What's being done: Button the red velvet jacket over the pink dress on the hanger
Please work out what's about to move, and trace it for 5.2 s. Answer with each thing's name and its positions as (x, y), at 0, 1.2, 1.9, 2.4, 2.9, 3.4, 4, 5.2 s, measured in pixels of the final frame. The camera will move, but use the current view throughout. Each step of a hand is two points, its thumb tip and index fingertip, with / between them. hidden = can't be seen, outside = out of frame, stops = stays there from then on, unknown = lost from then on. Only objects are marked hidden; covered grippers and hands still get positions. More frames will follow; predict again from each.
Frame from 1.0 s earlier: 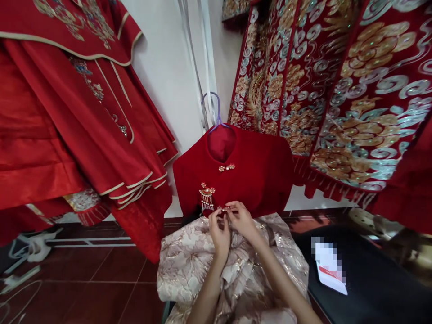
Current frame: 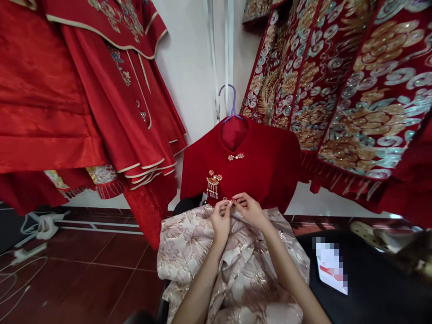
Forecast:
red velvet jacket: (241, 169) (242, 168) (242, 166) (241, 164) (246, 166) (245, 166) (239, 141) (234, 141)
left hand: (230, 203)/(229, 201) (218, 186)/(221, 186) (217, 177)/(218, 175) (232, 168)/(230, 166) (241, 157)/(241, 156) (239, 154)/(238, 156) (208, 165)/(212, 166) (192, 150)/(198, 145)
right hand: (236, 202)/(234, 199) (244, 202)/(243, 195) (240, 207)/(238, 200) (244, 207)/(247, 204) (249, 208)/(255, 208) (250, 203)/(253, 198) (233, 168)/(254, 157) (281, 125)/(286, 143)

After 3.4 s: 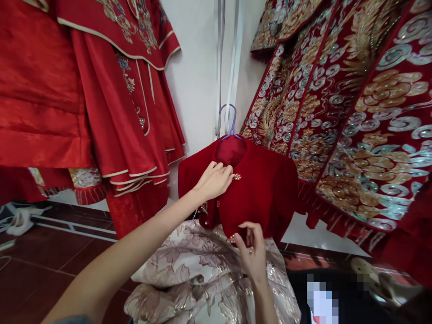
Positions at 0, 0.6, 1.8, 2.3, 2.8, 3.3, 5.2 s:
red velvet jacket: (238, 191) (235, 163) (229, 163) (177, 216) stops
pink brocade dress: (216, 274) (216, 274) (216, 274) (220, 248) (222, 251) (219, 262) (223, 274)
left hand: (233, 176)/(232, 178) (201, 182)/(205, 183) (186, 165)/(194, 160) (201, 157)/(188, 164) (191, 159)/(186, 163) (176, 185)/(174, 187) (217, 177)/(221, 184)
right hand: (239, 233)/(243, 228) (225, 191)/(250, 181) (280, 152)/(283, 171) (270, 164)/(276, 155) unknown

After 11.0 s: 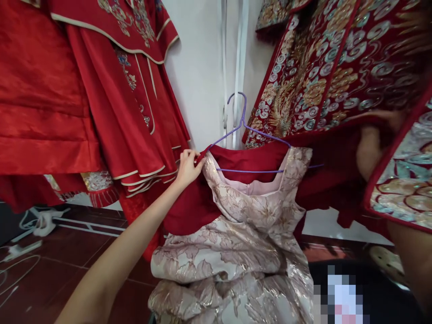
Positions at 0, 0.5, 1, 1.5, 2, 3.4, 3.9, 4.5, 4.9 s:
red velvet jacket: (197, 198) (241, 165) (245, 162) (250, 168) (251, 190) (253, 191) (251, 182) (252, 188) (247, 190)
left hand: (204, 157)/(201, 156) (205, 165)/(204, 165) (206, 156)/(202, 165) (243, 182)/(240, 174) (246, 177)/(245, 174) (256, 177)/(254, 181) (235, 184)/(252, 184) (249, 178)/(255, 182) (212, 187)/(218, 189)

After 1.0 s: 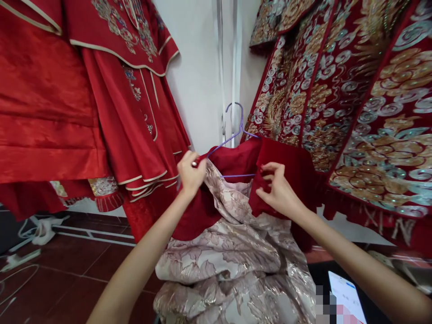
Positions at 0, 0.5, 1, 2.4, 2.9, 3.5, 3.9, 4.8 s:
red velvet jacket: (243, 165) (247, 168) (247, 188) (250, 190) (248, 182) (250, 187) (247, 189) (245, 186)
left hand: (207, 160)/(204, 168) (242, 183)/(239, 176) (246, 179)/(245, 176) (254, 179)/(253, 182) (236, 186)/(251, 185) (248, 180)/(254, 184) (213, 189)/(220, 191) (229, 195)/(228, 193)
right hand: (258, 188)/(262, 169) (262, 182)/(261, 173) (256, 181)/(252, 178) (256, 176)/(255, 167) (248, 212)/(261, 188) (257, 214)/(254, 200) (245, 216)/(237, 208) (236, 197)/(232, 192)

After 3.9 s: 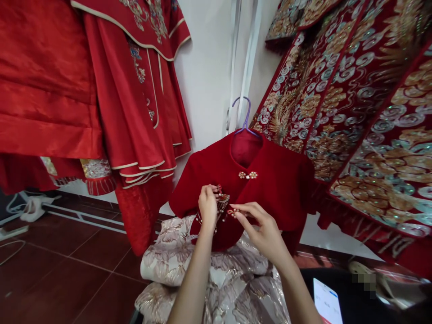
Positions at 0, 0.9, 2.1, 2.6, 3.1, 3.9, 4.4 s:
left hand: (209, 185)/(215, 188) (224, 193)/(224, 191) (256, 219)/(254, 204) (276, 245)/(275, 229) (287, 225)/(287, 243) (249, 207)/(251, 231) (220, 218)/(227, 214)
right hand: (239, 216)/(232, 207) (231, 195)/(228, 190) (277, 239)/(270, 238) unknown

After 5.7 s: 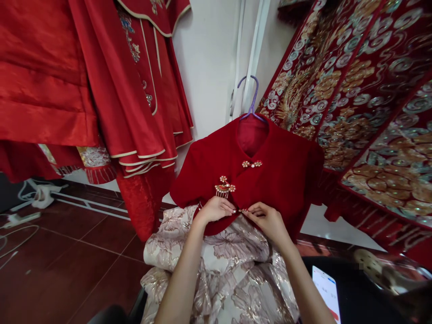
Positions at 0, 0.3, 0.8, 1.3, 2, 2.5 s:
right hand: (244, 212)/(248, 213) (238, 212)/(241, 213) (237, 209)/(241, 210) (238, 209)/(241, 211) (252, 206)/(251, 205) (244, 212)/(243, 210)

